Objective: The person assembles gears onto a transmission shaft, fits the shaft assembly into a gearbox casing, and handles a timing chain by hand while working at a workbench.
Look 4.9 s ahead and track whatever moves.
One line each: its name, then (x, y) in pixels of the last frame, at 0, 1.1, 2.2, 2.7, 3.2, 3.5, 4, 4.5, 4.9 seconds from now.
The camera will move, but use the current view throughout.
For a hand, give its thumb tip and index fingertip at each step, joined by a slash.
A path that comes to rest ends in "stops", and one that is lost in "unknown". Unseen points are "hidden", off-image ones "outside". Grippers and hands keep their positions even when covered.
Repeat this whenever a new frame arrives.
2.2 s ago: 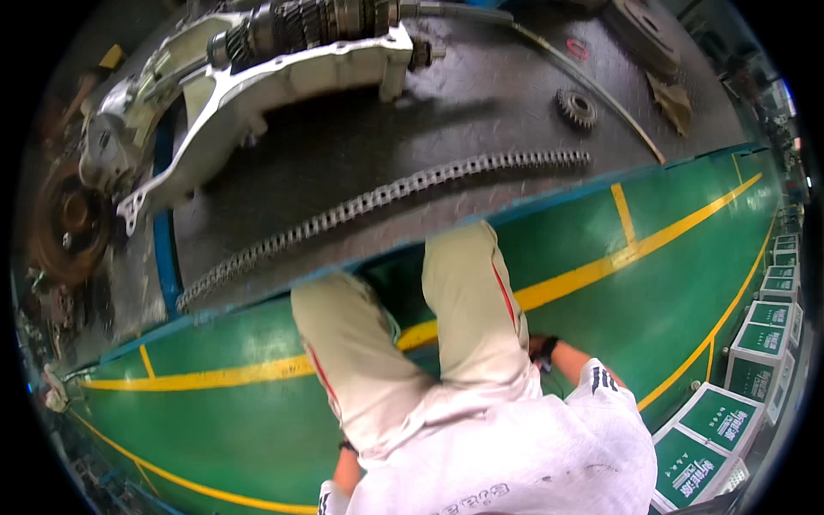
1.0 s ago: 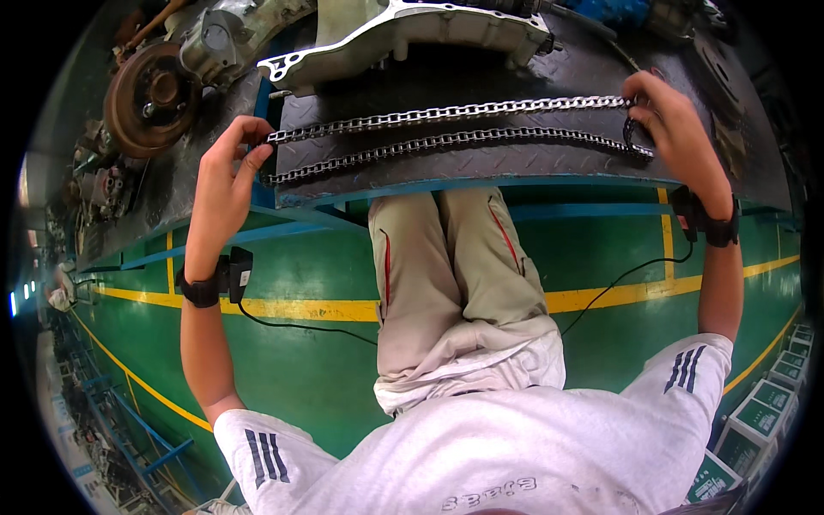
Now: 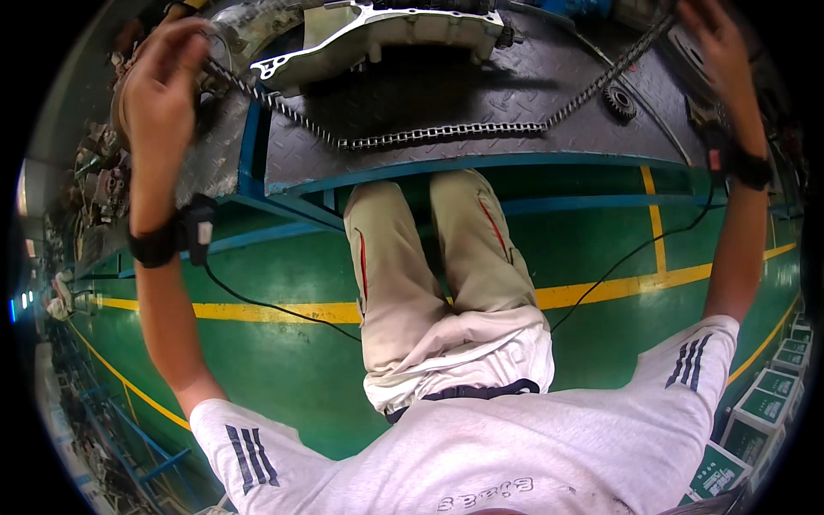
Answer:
metal timing chain: (444, 130) (441, 127) (437, 133) (437, 130) (423, 129) (418, 129) (418, 132) (434, 130) (434, 133)
left hand: (195, 39)/(199, 25) (275, 156)/(273, 138) (245, 172)/(246, 159) (249, 172)/(251, 154) (269, 164)/(272, 145) (266, 162)/(265, 148) (265, 165)/(265, 152) (257, 167)/(259, 155) (261, 171)/(261, 156)
right hand: (667, 16)/(665, 5) (601, 122)/(597, 102) (597, 123)/(594, 107) (586, 132)/(582, 103) (560, 121)/(559, 105) (565, 114)/(565, 103) (569, 121)/(569, 108) (578, 123)/(575, 108) (580, 131)/(576, 114)

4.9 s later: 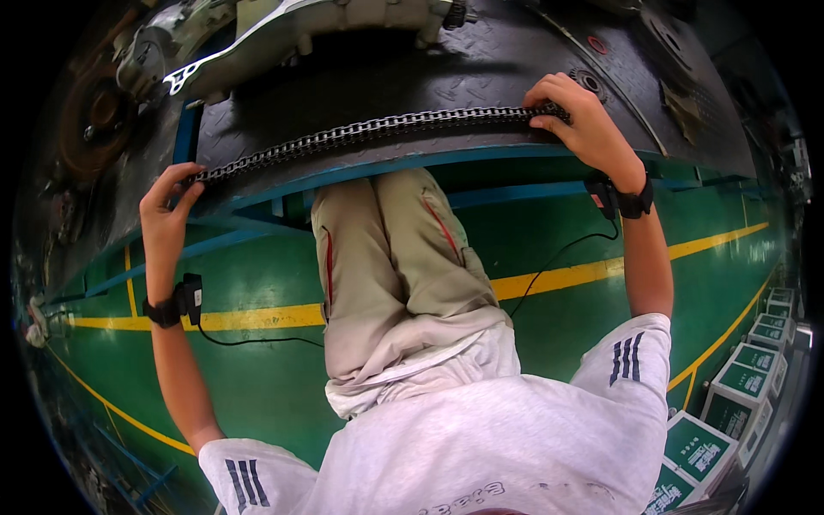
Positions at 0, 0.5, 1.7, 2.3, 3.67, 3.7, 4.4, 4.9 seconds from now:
metal timing chain: (376, 129) (386, 124) (371, 129) (383, 123) (381, 115) (383, 115) (384, 120) (418, 117)
left hand: (197, 187)/(196, 171) (201, 189)/(198, 169) (188, 198)/(182, 181) (193, 191)/(188, 167) (196, 182)/(200, 166) (197, 181)/(201, 166) (194, 190)/(193, 174) (184, 197)/(185, 183)
right hand: (535, 121)/(531, 102) (551, 118)/(542, 93) (598, 122)/(591, 104) (615, 128)/(609, 112) (618, 119)/(615, 108) (618, 119)/(615, 108) (615, 124)/(610, 109) (611, 126)/(608, 109)

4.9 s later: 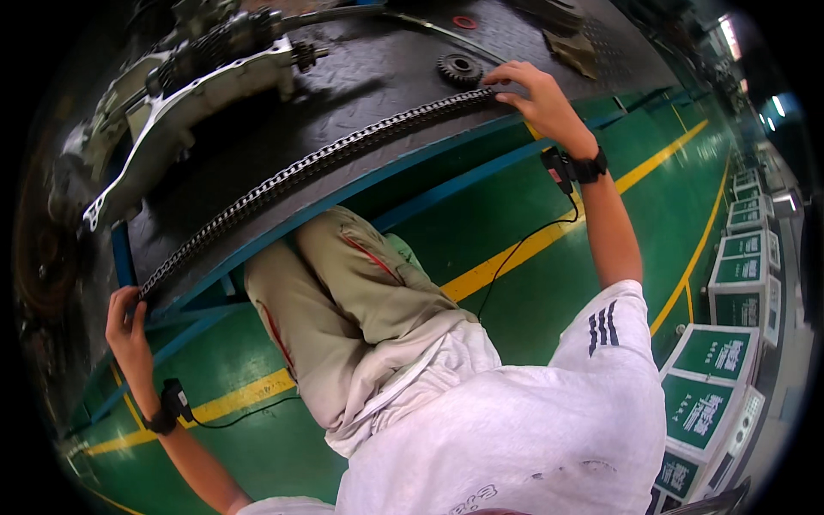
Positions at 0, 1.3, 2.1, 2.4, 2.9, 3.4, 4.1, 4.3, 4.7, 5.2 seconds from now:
metal timing chain: (303, 167) (308, 160) (284, 180) (291, 174) (286, 178) (291, 178) (285, 179) (283, 179) (281, 182) (276, 185)
left hand: (138, 306)/(135, 293) (136, 301)/(135, 293) (145, 293)/(141, 276) (146, 293)/(141, 277) (149, 290)/(143, 277) (147, 291)/(143, 278) (142, 299)/(137, 283) (141, 301)/(136, 283) (199, 262)/(186, 219) (234, 220)/(228, 198)
right hand: (500, 96)/(491, 81) (468, 103)/(464, 92) (420, 126)/(408, 110) (421, 119)/(413, 107) (423, 114)/(414, 100) (431, 120)/(418, 107) (489, 99)/(477, 84) (492, 99)/(478, 84) (365, 160)/(340, 130) (310, 170)/(299, 156)

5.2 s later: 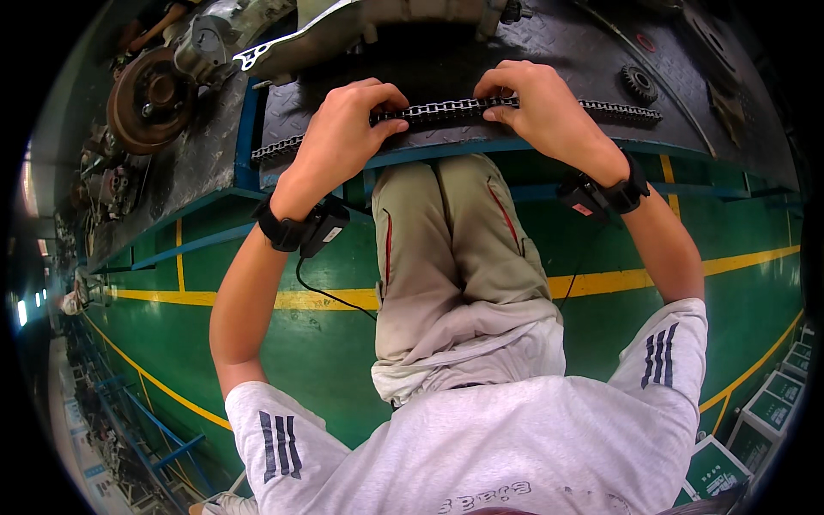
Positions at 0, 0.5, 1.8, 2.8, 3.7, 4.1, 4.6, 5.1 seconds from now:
left hand: (399, 124)/(399, 102) (400, 122)/(399, 101) (363, 131)/(364, 112) (321, 141)/(323, 121) (298, 147)/(299, 131) (284, 154)/(284, 138) (280, 155)/(280, 138) (294, 148)/(291, 130)
right hand: (490, 110)/(484, 94) (491, 110)/(483, 93) (548, 111)/(535, 92) (561, 109)/(552, 90) (582, 113)/(580, 97) (621, 118)/(618, 101) (655, 121)/(651, 105) (660, 121)/(656, 106)

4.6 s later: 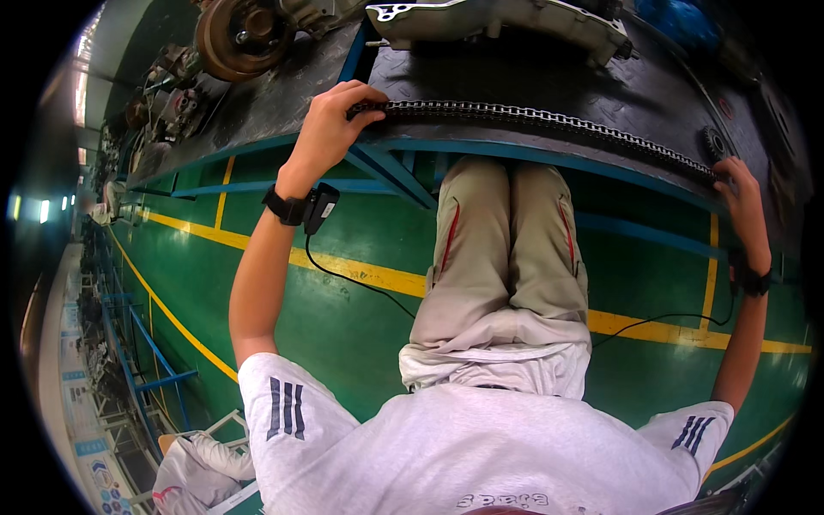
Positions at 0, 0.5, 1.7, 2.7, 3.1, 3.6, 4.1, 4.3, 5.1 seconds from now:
left hand: (379, 115)/(383, 99) (396, 112)/(397, 95) (444, 114)/(448, 92) (436, 113)/(439, 94) (373, 113)/(377, 95) (353, 116)/(360, 99) (339, 117)/(348, 99) (346, 108)/(359, 81) (541, 181)/(536, 193)
right hand: (722, 184)/(722, 169) (726, 186)/(726, 171) (510, 122)/(500, 93) (497, 116)/(492, 97) (588, 132)/(585, 115) (696, 175)/(696, 157) (721, 183)/(719, 166) (731, 192)/(730, 175) (598, 206)/(573, 208)

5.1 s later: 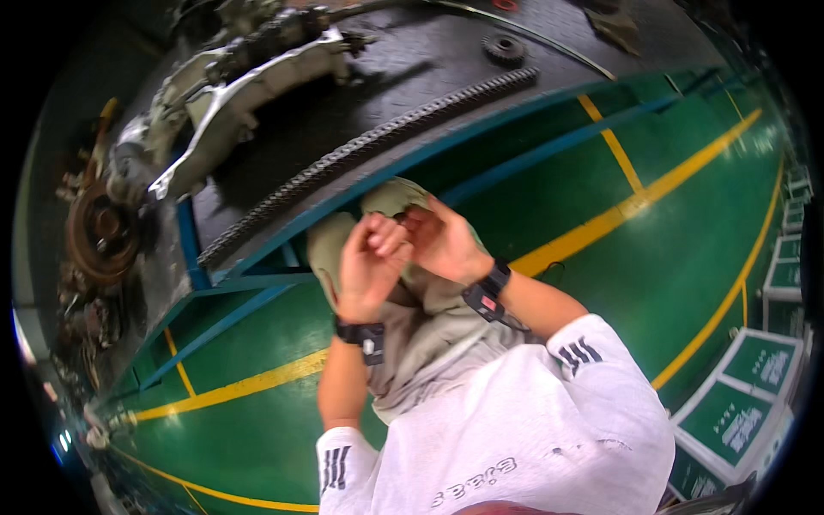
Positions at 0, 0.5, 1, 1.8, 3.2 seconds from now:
left hand: (365, 224)/(366, 238) (346, 245)/(360, 224) (421, 223)/(411, 208) (429, 241)/(414, 216) (424, 236)/(433, 220)
right hand: (431, 201)/(410, 221) (409, 210)/(374, 218) (408, 206)/(383, 214) (415, 223)/(405, 223) (404, 228)/(400, 236)

